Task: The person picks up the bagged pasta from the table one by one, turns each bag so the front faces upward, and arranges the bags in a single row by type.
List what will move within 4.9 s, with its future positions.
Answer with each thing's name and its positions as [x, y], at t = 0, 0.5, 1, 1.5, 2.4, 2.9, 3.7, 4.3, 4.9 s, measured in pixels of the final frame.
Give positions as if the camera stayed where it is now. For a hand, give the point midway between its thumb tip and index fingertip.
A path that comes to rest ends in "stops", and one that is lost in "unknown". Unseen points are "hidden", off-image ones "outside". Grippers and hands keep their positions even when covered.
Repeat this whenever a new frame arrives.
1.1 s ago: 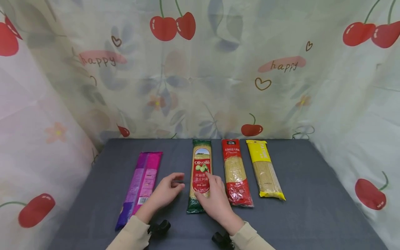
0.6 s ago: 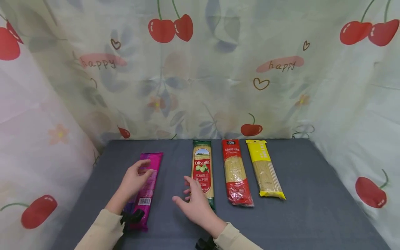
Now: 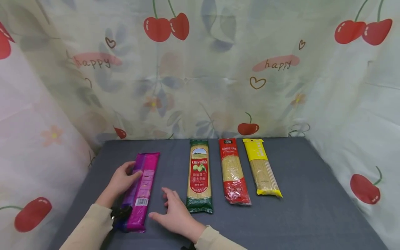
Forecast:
purple and magenta pasta bag: [139, 190] [139, 190] [139, 190] [141, 191] [150, 181] [155, 182] [162, 177] [160, 168] [156, 166]
left hand: [141, 165] [144, 166] [143, 166] [145, 164] [150, 151] [153, 152] [158, 153] [156, 150] [152, 151]
right hand: [158, 197] [150, 199] [147, 203] [148, 203] [158, 189] [162, 187] [168, 182] [166, 176] [161, 181]

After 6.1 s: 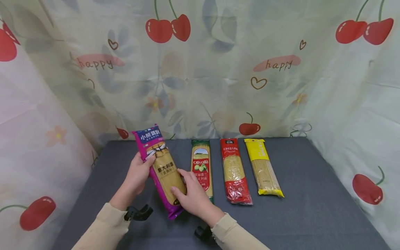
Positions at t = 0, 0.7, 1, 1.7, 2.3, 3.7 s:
purple and magenta pasta bag: [162, 170] [165, 174] [165, 178] [166, 181] [168, 172] [164, 174]
left hand: [154, 150] [157, 151] [160, 155] [165, 170] [163, 166] [158, 172]
right hand: [175, 176] [178, 178] [177, 180] [174, 180] [175, 174] [168, 186]

